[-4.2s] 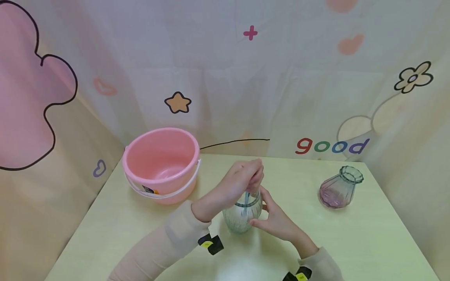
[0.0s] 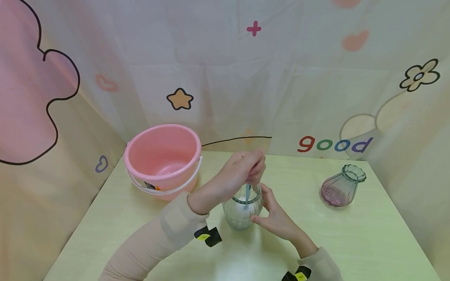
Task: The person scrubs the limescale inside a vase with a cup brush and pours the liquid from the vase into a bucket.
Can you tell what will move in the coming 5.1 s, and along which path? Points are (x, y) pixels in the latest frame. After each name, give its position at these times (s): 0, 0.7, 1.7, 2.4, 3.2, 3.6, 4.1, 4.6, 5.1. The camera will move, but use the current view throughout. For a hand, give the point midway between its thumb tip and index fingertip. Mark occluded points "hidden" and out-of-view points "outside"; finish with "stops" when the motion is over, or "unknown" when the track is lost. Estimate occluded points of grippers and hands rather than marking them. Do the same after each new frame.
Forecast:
left hand: (255, 163) (256, 170) (255, 168) (257, 155) (260, 165) (260, 172) (258, 174) (259, 173) (260, 164)

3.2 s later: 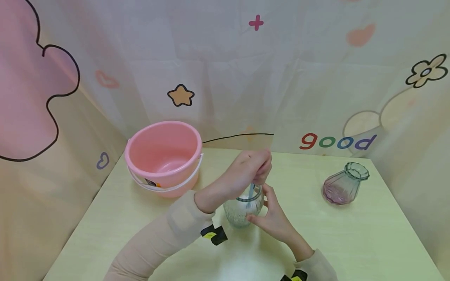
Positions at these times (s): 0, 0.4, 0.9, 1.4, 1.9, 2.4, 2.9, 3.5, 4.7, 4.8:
cup brush with blue handle and white head: (251, 192) (251, 197) (248, 197) (249, 196) (250, 191) (247, 191) (246, 189) (247, 186) (247, 200) (247, 200)
left hand: (262, 163) (262, 170) (259, 172) (261, 171) (261, 162) (260, 160) (259, 155) (259, 152) (259, 178) (259, 178)

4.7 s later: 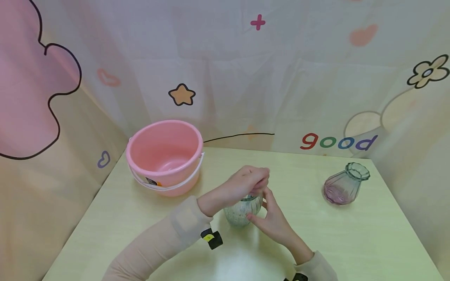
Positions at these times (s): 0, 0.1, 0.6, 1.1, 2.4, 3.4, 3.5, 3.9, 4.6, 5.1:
left hand: (260, 178) (260, 178) (259, 177) (263, 172) (261, 169) (258, 178) (258, 177) (258, 172) (261, 168) (259, 176)

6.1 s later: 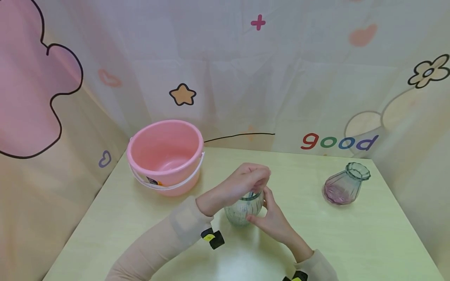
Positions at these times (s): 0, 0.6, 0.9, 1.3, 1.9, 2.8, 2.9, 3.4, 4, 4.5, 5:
left hand: (259, 177) (261, 168) (259, 162) (257, 162) (254, 168) (260, 175) (260, 174) (259, 169) (259, 164) (259, 168) (256, 173)

